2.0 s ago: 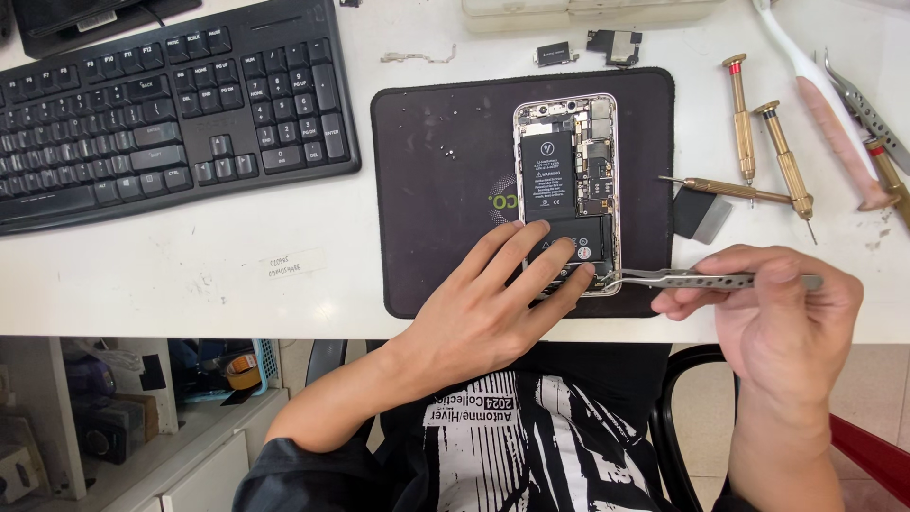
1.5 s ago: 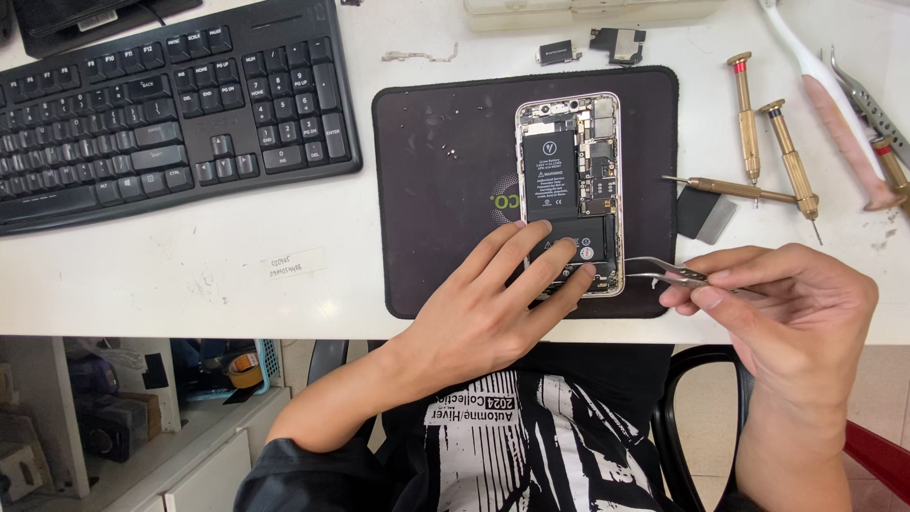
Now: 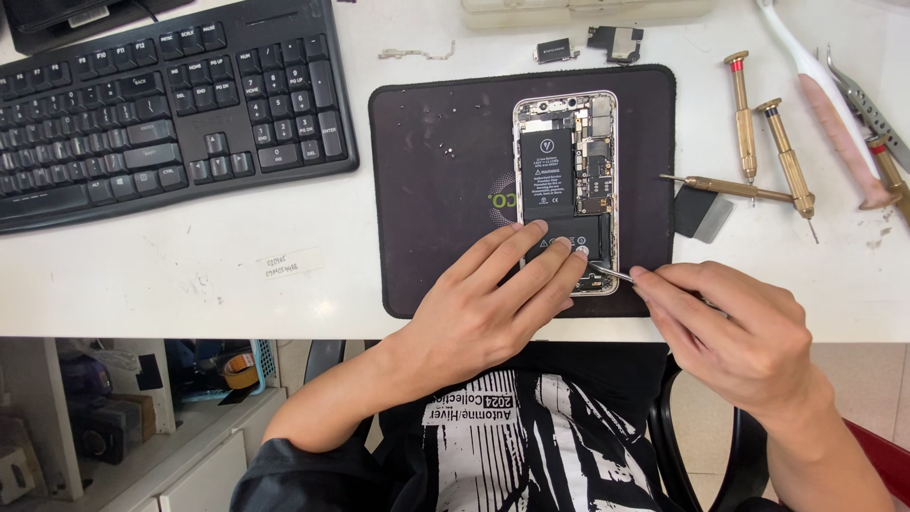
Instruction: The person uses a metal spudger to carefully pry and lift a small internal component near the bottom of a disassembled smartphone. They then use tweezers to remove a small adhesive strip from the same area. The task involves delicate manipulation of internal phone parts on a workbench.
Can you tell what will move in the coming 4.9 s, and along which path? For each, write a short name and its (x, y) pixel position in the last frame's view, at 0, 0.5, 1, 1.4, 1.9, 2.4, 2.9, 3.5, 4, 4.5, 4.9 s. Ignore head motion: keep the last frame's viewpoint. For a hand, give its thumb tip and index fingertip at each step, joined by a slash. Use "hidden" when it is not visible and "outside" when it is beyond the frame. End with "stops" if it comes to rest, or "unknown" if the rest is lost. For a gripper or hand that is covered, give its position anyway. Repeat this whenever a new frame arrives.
left hand: (566, 301)/(579, 253) (539, 298)/(583, 261) (556, 303)/(573, 267) (558, 304)/(573, 269) (564, 300)/(576, 247) (543, 298)/(583, 259) (537, 300)/(577, 264) (539, 300)/(575, 266) (538, 299)/(576, 263) (550, 302)/(575, 266) (550, 304)/(576, 269)
right hand: (649, 289)/(643, 270) (662, 295)/(640, 281) (652, 282)/(651, 266) (648, 282)/(649, 266) (644, 292)/(636, 273) (651, 295)/(645, 281) (653, 288)/(651, 270) (655, 287)/(645, 274) (656, 288)/(642, 273) (665, 289)/(655, 274) (671, 291)/(651, 271)

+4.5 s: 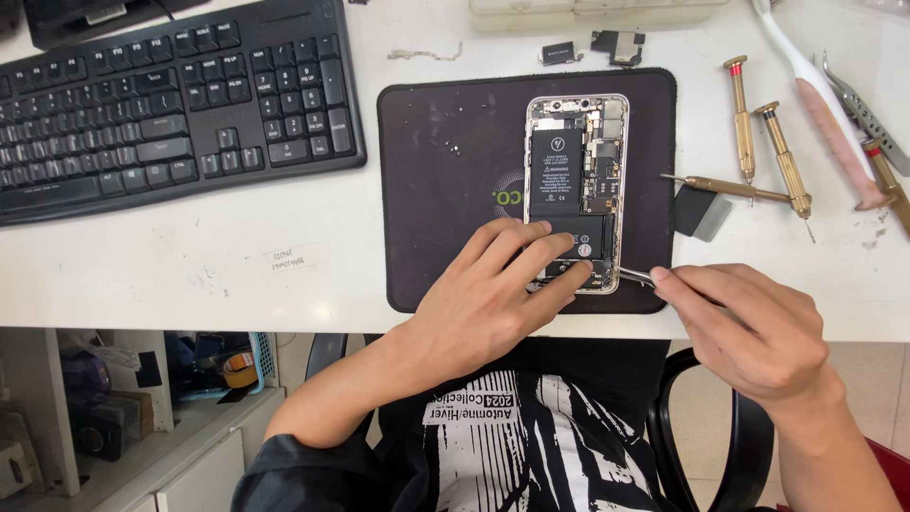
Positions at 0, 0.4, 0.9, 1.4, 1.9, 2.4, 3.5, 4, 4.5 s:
curved metal tweezers: (682, 292) (678, 289) (673, 286) (673, 284) (677, 288) (675, 285) (691, 290) (679, 311) (672, 309)

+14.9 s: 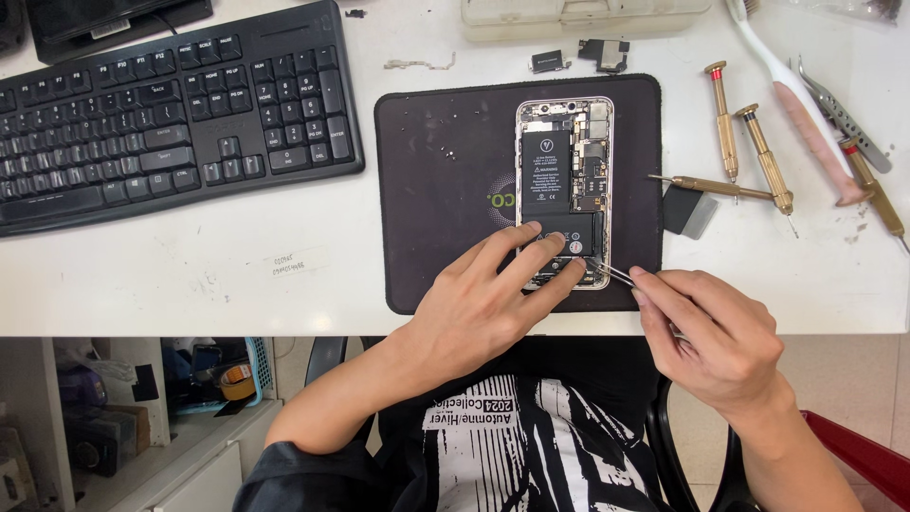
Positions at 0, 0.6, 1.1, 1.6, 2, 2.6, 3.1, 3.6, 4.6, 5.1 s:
curved metal tweezers: (663, 300) (654, 297) (653, 298) (668, 304) (662, 301) (653, 297) (652, 297) (664, 305) (711, 271) (749, 284)
left hand: (534, 296)/(573, 261) (533, 296)/(572, 261) (535, 295)/(573, 262) (533, 296)/(572, 261) (534, 296)/(572, 261) (533, 295)/(572, 260) (533, 295)/(573, 261) (559, 296)/(566, 252) (533, 291)/(580, 249) (529, 296)/(571, 259)
right hand: (644, 288)/(640, 269) (646, 295)/(635, 273) (645, 296)/(632, 274) (647, 288)/(645, 273) (646, 286)/(640, 270) (648, 293)/(631, 272) (648, 295)/(631, 276) (650, 296)/(644, 279) (734, 287)/(706, 278) (704, 279)/(692, 243)

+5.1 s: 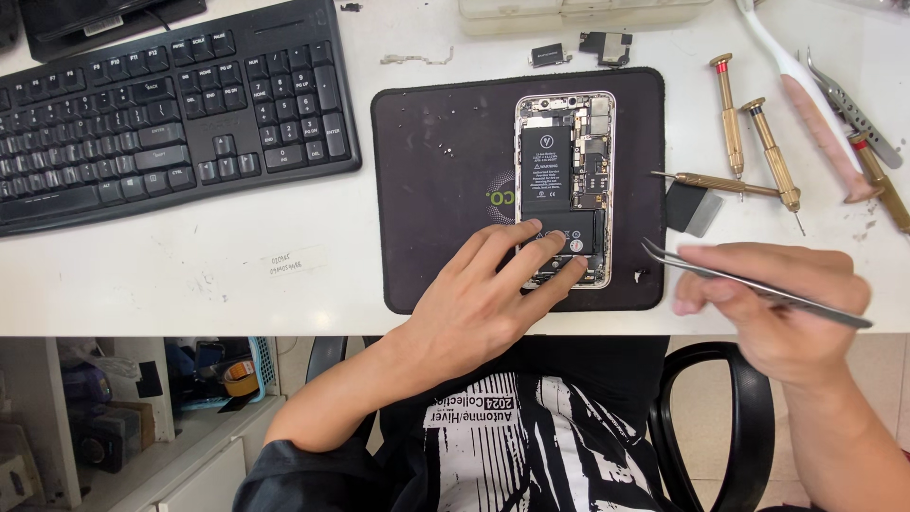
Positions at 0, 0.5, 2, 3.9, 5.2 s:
curved metal tweezers: (754, 286) (668, 310) (681, 303) (660, 306) (678, 271)
left hand: (530, 296)/(573, 259) (554, 296)/(565, 251) stops
right hand: (707, 281)/(696, 244) (619, 295)/(626, 273) (633, 295)/(631, 273) (631, 299)/(623, 276) (634, 277)/(625, 259)

